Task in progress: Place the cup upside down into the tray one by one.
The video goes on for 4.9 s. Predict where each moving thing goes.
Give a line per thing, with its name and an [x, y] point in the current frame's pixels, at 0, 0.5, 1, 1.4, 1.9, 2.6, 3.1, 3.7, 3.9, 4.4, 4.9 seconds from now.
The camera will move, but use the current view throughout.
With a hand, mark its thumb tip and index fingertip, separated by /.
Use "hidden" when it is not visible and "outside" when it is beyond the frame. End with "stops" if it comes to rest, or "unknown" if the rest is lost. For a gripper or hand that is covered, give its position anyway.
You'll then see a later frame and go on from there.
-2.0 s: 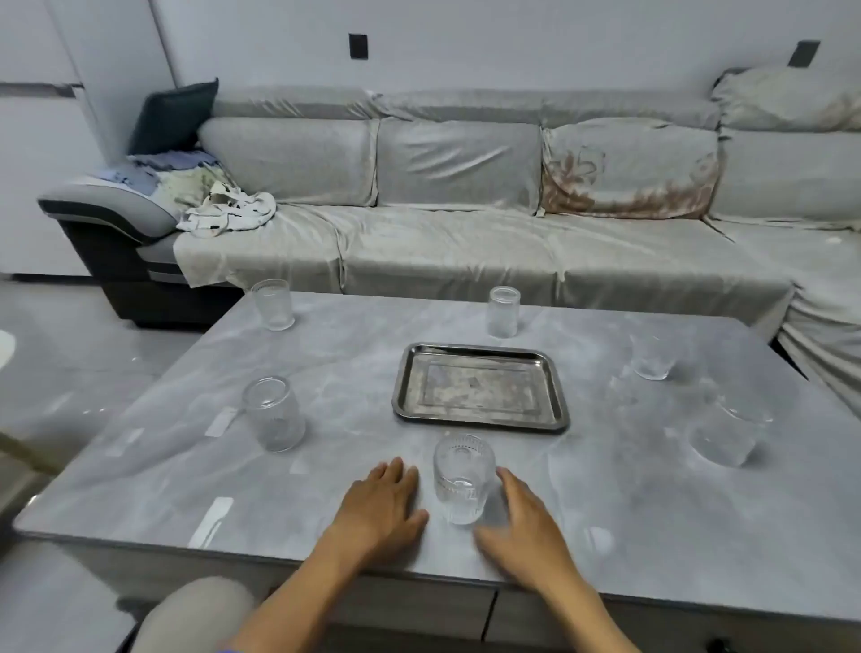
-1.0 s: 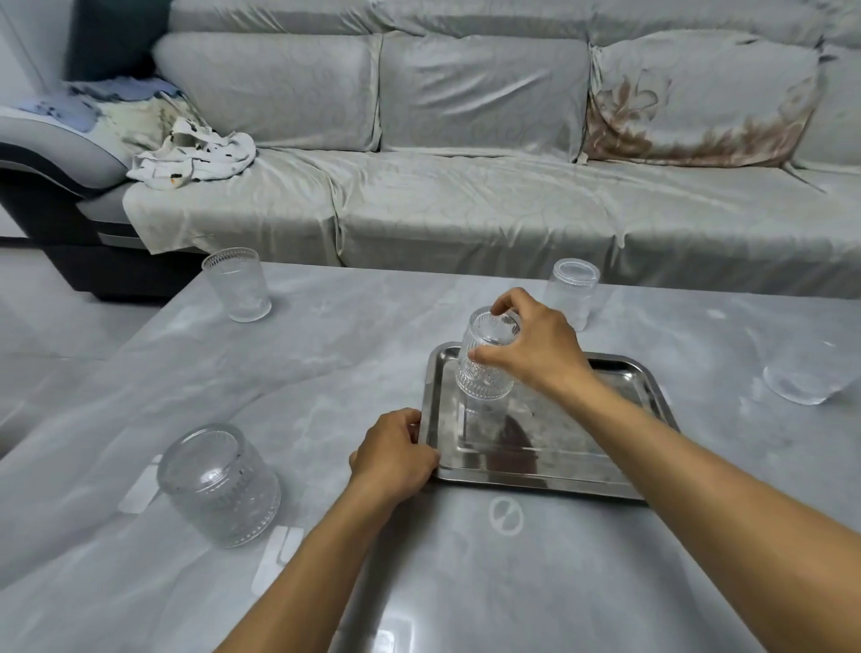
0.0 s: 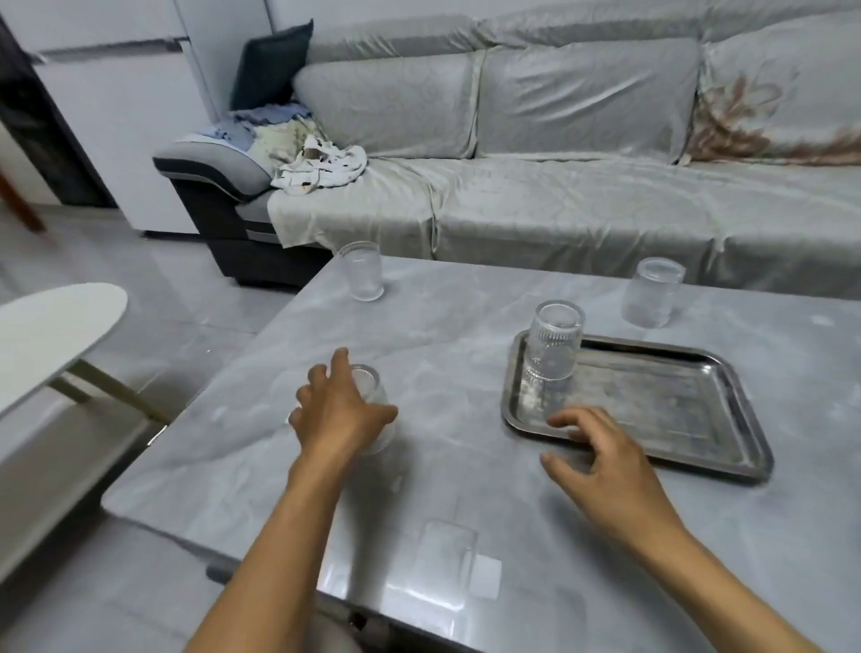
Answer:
ribbed clear glass cup: [363, 407] [534, 383] [642, 361] [615, 349] stops
ribbed clear glass cup: outside outside outside outside outside outside [855, 366] [685, 359] stops
left hand: [394, 400]/[350, 351] [581, 419]/[540, 326] [522, 409]/[517, 405] [511, 414]/[511, 414] [580, 422]/[567, 379] [650, 450]/[635, 406] [571, 441]/[562, 411] [563, 452]/[555, 437] [582, 462]/[569, 445] [596, 468]/[583, 435] [615, 461]/[604, 409]
right hand: [544, 460]/[545, 428] [523, 437]/[557, 361] [618, 375]/[661, 343] [591, 369]/[628, 332] [737, 470]/[759, 418] outside [787, 366]/outside [655, 386]/[731, 326] [701, 397]/[737, 365] [705, 424]/[705, 382] outside

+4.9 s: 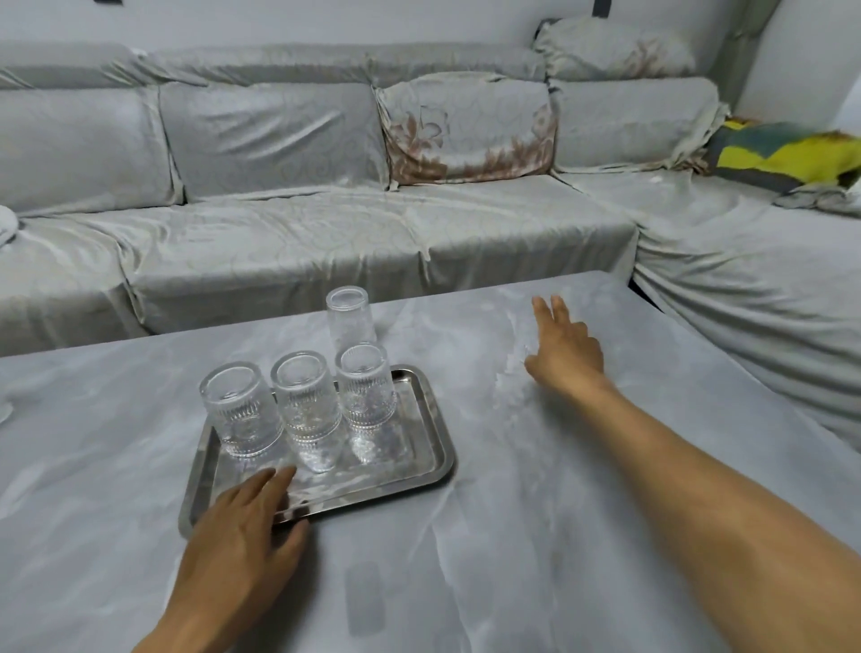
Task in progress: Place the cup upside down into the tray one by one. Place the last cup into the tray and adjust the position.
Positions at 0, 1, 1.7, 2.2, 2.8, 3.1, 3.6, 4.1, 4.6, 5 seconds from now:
ribbed clear glass cup: [552, 330] [214, 441] [226, 466] [221, 462] [225, 458] [230, 464] [229, 464] [214, 466] stops
ribbed clear glass cup: [350, 316] [350, 316] [350, 316] [346, 320] [297, 409] [311, 442] stops
left hand: [305, 527]/[291, 471] [239, 463]/[196, 431] [205, 441]/[195, 419] [220, 448]/[187, 404] [233, 463]/[213, 422] [221, 474]/[211, 426] [218, 472]/[209, 420] outside outside outside
right hand: [538, 357]/[541, 310] [280, 460]/[290, 423] [325, 303]/[325, 273] [327, 321]/[345, 292] [268, 398]/[286, 365] [281, 454]/[291, 415] [261, 450]/[284, 397] outside/[37, 564] outside/[58, 567] [47, 553]/[110, 469]

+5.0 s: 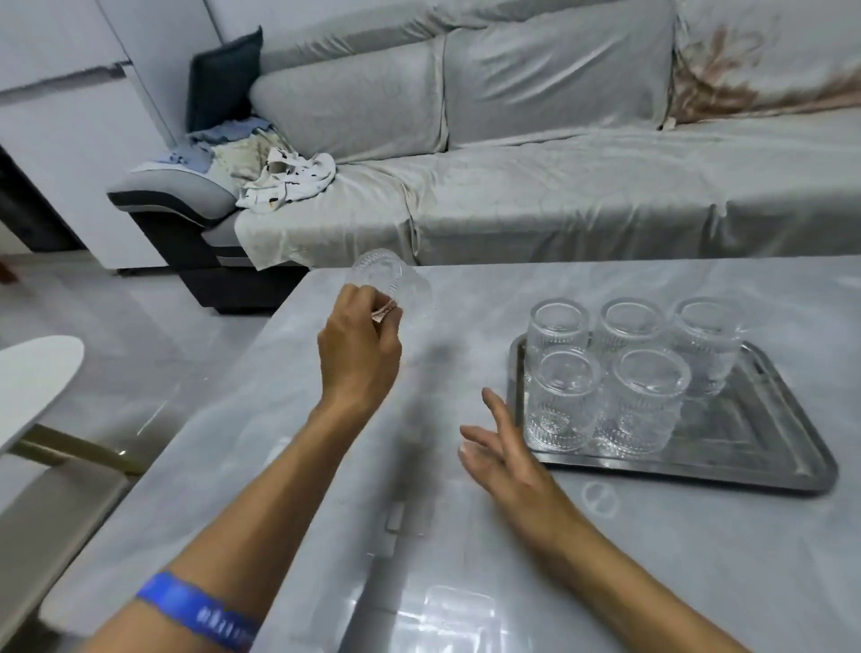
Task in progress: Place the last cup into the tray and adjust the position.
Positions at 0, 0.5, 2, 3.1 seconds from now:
ribbed clear glass cup: [385, 284] [837, 381] [731, 402] [734, 405]
left hand: [405, 308]/[399, 315] [749, 439]/[780, 398] [535, 432]/[536, 338] [567, 350]/[569, 317]
right hand: [478, 429]/[496, 372] outside/[842, 351] [760, 452]/[730, 341] [725, 346]/[702, 304]

